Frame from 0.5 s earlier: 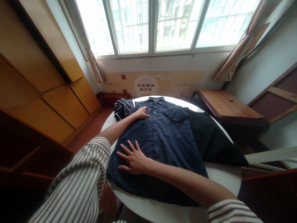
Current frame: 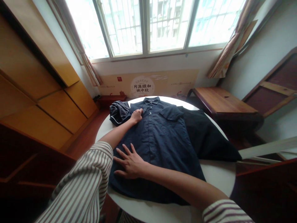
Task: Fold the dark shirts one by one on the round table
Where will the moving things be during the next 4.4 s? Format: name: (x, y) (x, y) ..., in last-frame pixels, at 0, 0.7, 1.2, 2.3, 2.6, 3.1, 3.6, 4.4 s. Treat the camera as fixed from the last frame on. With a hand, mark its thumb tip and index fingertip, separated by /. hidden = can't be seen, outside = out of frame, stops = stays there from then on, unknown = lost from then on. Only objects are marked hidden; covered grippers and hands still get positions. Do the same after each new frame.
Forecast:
navy button-up shirt: (151, 142) (151, 144) (151, 144) (152, 141) (152, 137) (152, 158) (154, 158) (158, 138)
left hand: (141, 116)/(143, 113) (138, 119)/(139, 119) (138, 111)/(136, 112) (132, 104)/(131, 103) (125, 92)/(125, 92) (102, 161)/(108, 161) (119, 121)/(118, 118) (121, 109)/(120, 110)
right hand: (114, 175)/(113, 158) (118, 180)/(114, 163) (162, 130)/(161, 129) (169, 102)/(171, 102) (176, 89)/(176, 87) (205, 168)/(194, 169) (181, 123)/(185, 121) (191, 104)/(192, 106)

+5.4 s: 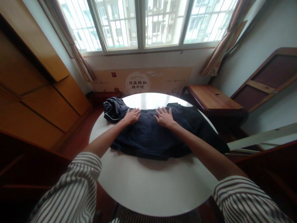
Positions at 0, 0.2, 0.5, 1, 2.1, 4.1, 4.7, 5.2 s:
navy button-up shirt: (149, 133) (148, 136) (147, 135) (147, 132) (153, 135) (169, 130) (171, 133) (167, 134)
left hand: (139, 115)/(140, 111) (141, 116)/(143, 112) (137, 115)/(139, 111) (123, 152)/(124, 141) (107, 150)/(110, 149) (194, 146)/(193, 125) (151, 124)/(151, 123) (151, 114)/(150, 115)
right hand: (154, 117)/(155, 111) (145, 133)/(143, 126) (146, 134)/(144, 127) (150, 138)/(147, 131) (206, 152)/(196, 151) (171, 111)/(174, 110) (179, 121)/(186, 116) unknown

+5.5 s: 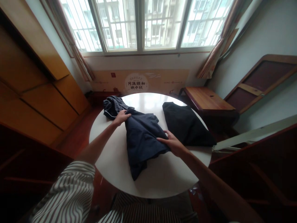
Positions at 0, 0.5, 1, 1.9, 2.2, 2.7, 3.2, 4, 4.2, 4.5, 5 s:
navy button-up shirt: (144, 138) (143, 141) (144, 137) (143, 140) (146, 141) (146, 141) (146, 141) (144, 133) (143, 144) (142, 143) (140, 145)
left hand: (131, 115)/(130, 114) (136, 114)/(134, 115) (154, 173)/(157, 151) (162, 162)/(167, 160) (143, 132)/(142, 135) (139, 125)/(141, 120) (159, 125)/(159, 118) (134, 117)/(135, 114) stops
right hand: (156, 139)/(160, 132) (159, 148)/(165, 135) (152, 116)/(155, 117) (143, 123)/(142, 118) (140, 125)/(139, 120) (125, 167)/(122, 148) unknown

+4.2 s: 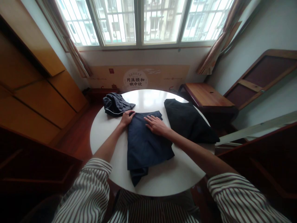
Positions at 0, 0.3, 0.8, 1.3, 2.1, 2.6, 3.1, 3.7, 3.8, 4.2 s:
navy button-up shirt: (148, 142) (146, 142) (145, 144) (147, 143) (146, 134) (147, 143) (148, 141) (147, 134) stops
left hand: (135, 114)/(135, 113) (134, 113)/(135, 112) (134, 113)/(136, 112) (134, 114)/(135, 113) (134, 115)/(134, 113) (134, 116)/(134, 114) (134, 115)/(135, 114) (135, 115)/(137, 113) (138, 116)/(141, 114) (140, 120)/(140, 115)
right hand: (146, 125)/(144, 119) (155, 124)/(158, 117) (146, 132)/(143, 124) (152, 131)/(149, 125) (136, 162)/(127, 147) (141, 129)/(139, 122) (147, 121)/(148, 115) (144, 153)/(137, 144) (146, 144)/(139, 139) (149, 123)/(152, 116)

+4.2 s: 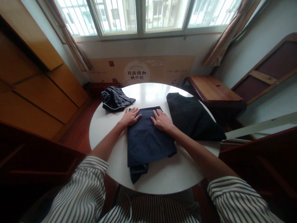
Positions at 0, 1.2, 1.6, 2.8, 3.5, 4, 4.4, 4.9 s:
navy button-up shirt: (149, 139) (149, 137) (148, 135) (146, 136) (147, 134) (149, 136) (150, 136) (149, 131)
left hand: (140, 115)/(140, 110) (134, 113)/(130, 112) unknown
right hand: (150, 118)/(153, 111) (154, 117)/(159, 112) (153, 111)/(155, 111) (177, 154)/(162, 152) (170, 164)/(162, 160) (160, 118)/(162, 114) (165, 113)/(164, 116) (164, 112)/(163, 115)

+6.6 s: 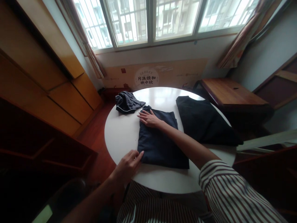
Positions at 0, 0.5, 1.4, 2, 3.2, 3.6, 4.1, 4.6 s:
left hand: (139, 160)/(146, 152) (140, 163)/(147, 159) (152, 160)/(164, 152) (151, 162)/(169, 153) (148, 167)/(158, 157) (141, 163)/(147, 159) (150, 136)/(149, 129) (146, 159)/(155, 149)

